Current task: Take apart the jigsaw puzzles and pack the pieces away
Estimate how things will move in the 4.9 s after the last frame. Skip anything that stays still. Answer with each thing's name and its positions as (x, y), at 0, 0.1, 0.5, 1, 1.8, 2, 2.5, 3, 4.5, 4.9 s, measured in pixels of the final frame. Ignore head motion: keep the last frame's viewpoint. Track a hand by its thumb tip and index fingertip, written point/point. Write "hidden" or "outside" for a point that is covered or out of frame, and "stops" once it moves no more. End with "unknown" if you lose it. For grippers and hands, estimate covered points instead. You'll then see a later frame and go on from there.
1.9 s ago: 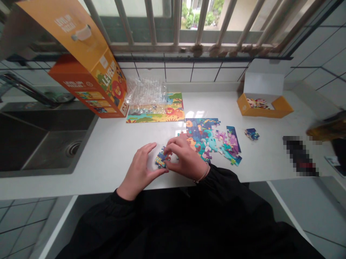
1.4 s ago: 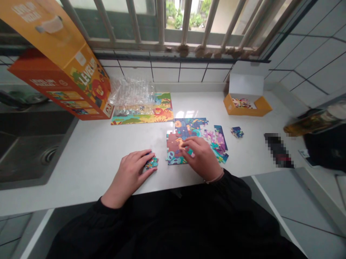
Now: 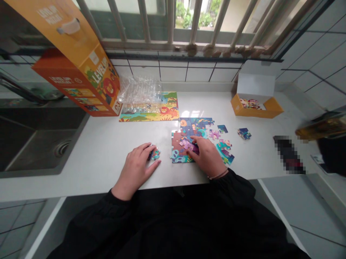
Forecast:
stack of colourful puzzle pieces: (155, 155) (154, 155) (153, 155) (153, 155) (153, 154) (153, 155) (153, 154) (155, 156) (166, 150) (199, 144)
purple puzzle pieces: (188, 145) (188, 145) (162, 151) hidden hidden hidden hidden hidden hidden hidden
pink puzzle piece: (214, 134) (214, 134) (214, 134) (214, 134) (214, 134) (214, 134) (213, 135) (176, 142) hidden hidden
left hand: (158, 161)/(156, 148) (158, 161)/(156, 149) (158, 163)/(149, 141) (157, 162)/(153, 147) (156, 161)/(151, 145) (157, 161)/(151, 145) (157, 161)/(153, 147) (159, 162)/(155, 148) (150, 162)/(150, 152) (152, 160)/(151, 154)
right hand: (189, 151)/(190, 139) (190, 150)/(190, 139) (157, 154)/(157, 144) (181, 146)/(180, 139) (156, 156)/(157, 155) (161, 153)/(161, 152) (215, 138)/(215, 133) (181, 145)/(179, 142) (165, 154)/(166, 151) (198, 148)/(199, 145)

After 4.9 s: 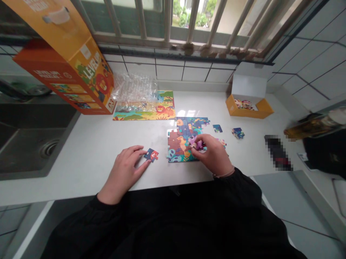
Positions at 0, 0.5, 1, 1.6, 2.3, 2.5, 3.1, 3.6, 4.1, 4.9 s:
stack of colourful puzzle pieces: (196, 143) (253, 144) stops
navy and red puzzle piece: (151, 155) (152, 154) (152, 155) (149, 154) (160, 155) (177, 163) (243, 129) hidden hidden hidden
dark blue puzzle piece: (217, 128) (217, 128) (217, 128) (216, 129) (204, 146) (177, 158) (242, 127) hidden hidden hidden
left hand: (149, 160)/(147, 153) (150, 160)/(147, 153) (150, 160)/(147, 154) (145, 160)/(142, 156) (156, 161)/(153, 158) (173, 166)/(171, 164) (175, 171)/(177, 167) (178, 173)/(181, 167) stops
right hand: (195, 147)/(196, 144) (245, 145)/(252, 145) (232, 134)/(235, 131) (217, 132)/(223, 120) (203, 152)/(201, 142) (180, 174)/(174, 163) (242, 132)/(243, 130) (220, 145)/(220, 142) (219, 143)/(219, 141) (217, 153)/(221, 147)

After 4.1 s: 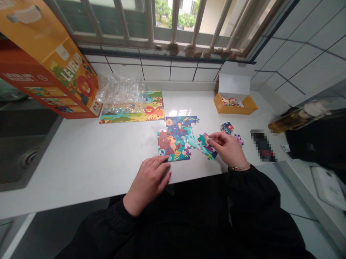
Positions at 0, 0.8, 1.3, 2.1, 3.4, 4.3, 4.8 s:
teal and green puzzle pieces: (207, 145) (208, 149) (181, 152) (182, 152) (179, 155) (227, 128) (228, 127)
right hand: (207, 141)/(207, 139) (206, 151)/(209, 145) (187, 158)/(186, 143) (191, 156)/(191, 150) (181, 160)/(182, 157) (227, 128)/(230, 127) (181, 135)/(179, 125)

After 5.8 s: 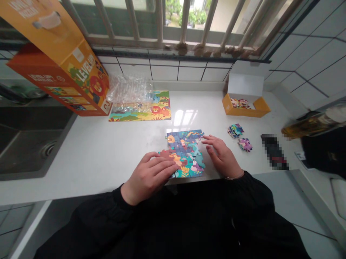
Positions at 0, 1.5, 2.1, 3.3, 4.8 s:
large animal jigsaw section with orange back: (183, 154) (169, 151) (173, 145) stops
light turquoise puzzle piece: hidden (180, 128) (190, 127) (158, 133) hidden
orange-backed puzzle piece: hidden (151, 162) (138, 152) (150, 151) (147, 151)
left hand: (171, 172)/(180, 167) (158, 160)/(157, 156) (147, 152)/(144, 144) (155, 154)/(148, 147) (150, 154)/(148, 151)
right hand: (208, 148)/(202, 143) (191, 142)/(190, 132) (191, 130)/(189, 120) (163, 137)/(160, 131) (173, 135)/(174, 136)

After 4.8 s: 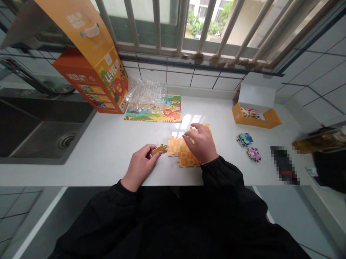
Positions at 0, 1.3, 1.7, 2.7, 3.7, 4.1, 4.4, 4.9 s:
light turquoise puzzle piece: hidden (163, 149) (172, 150) (235, 153) stops
orange-backed puzzle piece: (159, 150) (161, 150) (170, 152) hidden hidden hidden hidden hidden
left hand: (161, 153)/(159, 150) (164, 152)/(161, 146) (167, 156)/(164, 150) (170, 158)/(169, 157) (168, 155)/(167, 148) (168, 153)/(166, 144) (166, 146)/(163, 140) (164, 146)/(161, 136)
right hand: (184, 137)/(184, 138) (166, 161)/(163, 160) (171, 154)/(170, 146) (231, 158)/(232, 157) unknown

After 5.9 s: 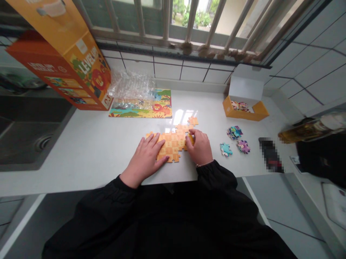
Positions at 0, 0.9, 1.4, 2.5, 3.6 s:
left hand: (167, 157)/(165, 143) (176, 133)/(174, 125) (177, 129)/(177, 128) (182, 135)/(180, 126) (179, 134)/(179, 133)
right hand: (188, 137)/(189, 132) (185, 127)/(190, 121) (188, 125)/(188, 123) (184, 127)/(185, 130) (186, 127)/(186, 127)

